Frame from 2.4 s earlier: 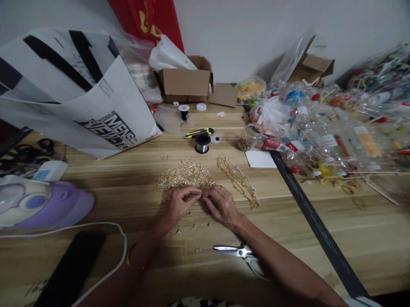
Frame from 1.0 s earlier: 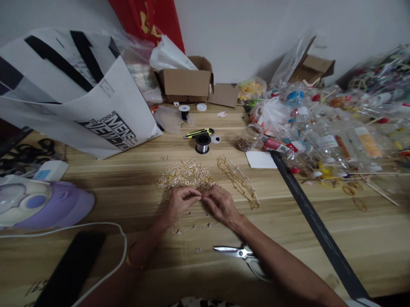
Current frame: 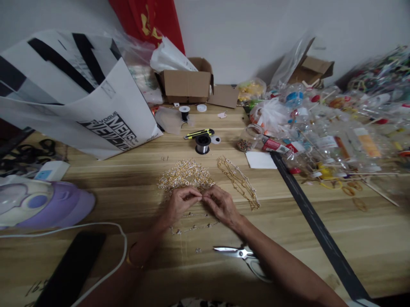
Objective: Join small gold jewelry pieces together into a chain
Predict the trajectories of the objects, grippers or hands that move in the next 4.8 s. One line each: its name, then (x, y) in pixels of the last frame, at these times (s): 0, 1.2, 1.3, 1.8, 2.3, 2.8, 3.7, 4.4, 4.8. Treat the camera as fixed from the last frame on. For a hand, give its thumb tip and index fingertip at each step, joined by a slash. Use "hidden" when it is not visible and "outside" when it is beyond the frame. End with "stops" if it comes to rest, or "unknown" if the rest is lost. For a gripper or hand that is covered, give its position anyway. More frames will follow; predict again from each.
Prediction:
left hand: (202, 198)/(201, 199) (201, 198)/(201, 193) (201, 198)/(200, 193) (200, 197)/(200, 193) (200, 196)/(199, 192) (199, 197)/(201, 194) (203, 201)/(205, 202) (195, 190)/(197, 191) (201, 196)/(203, 195)
right hand: (205, 198)/(205, 200) (205, 199)/(202, 199) (204, 199)/(201, 199) (207, 199)/(206, 200) (206, 202)/(205, 193) (204, 200)/(201, 200) (217, 185)/(215, 187) stops

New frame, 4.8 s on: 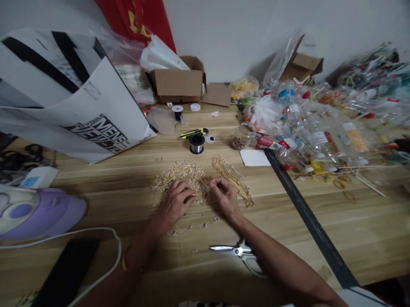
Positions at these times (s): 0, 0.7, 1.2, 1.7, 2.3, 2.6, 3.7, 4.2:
left hand: (195, 196)/(198, 195) (190, 189)/(193, 191) (188, 188)/(189, 189) (189, 188)/(192, 188) (189, 189)/(193, 189) (190, 190)/(192, 191) (194, 193)/(193, 195) (193, 192)/(194, 194)

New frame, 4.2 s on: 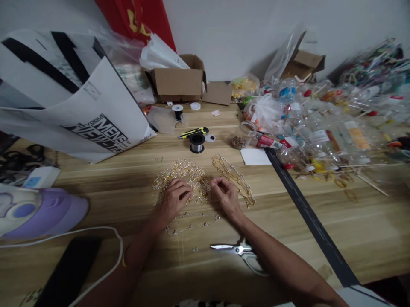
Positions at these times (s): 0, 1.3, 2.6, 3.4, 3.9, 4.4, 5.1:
left hand: (193, 191)/(195, 194) (180, 183)/(181, 183) (187, 188)/(189, 190) (193, 195)/(193, 198) stops

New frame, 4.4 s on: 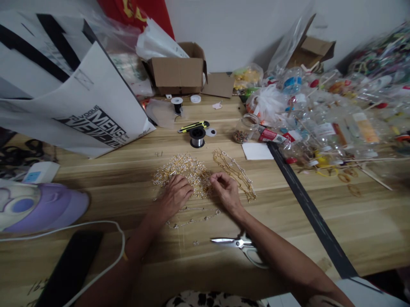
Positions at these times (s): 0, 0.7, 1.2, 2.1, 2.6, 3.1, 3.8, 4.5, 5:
right hand: (211, 180)/(212, 182) (211, 180)/(212, 182) (211, 179)/(212, 182) (208, 188)/(206, 190) (206, 192)/(203, 193) stops

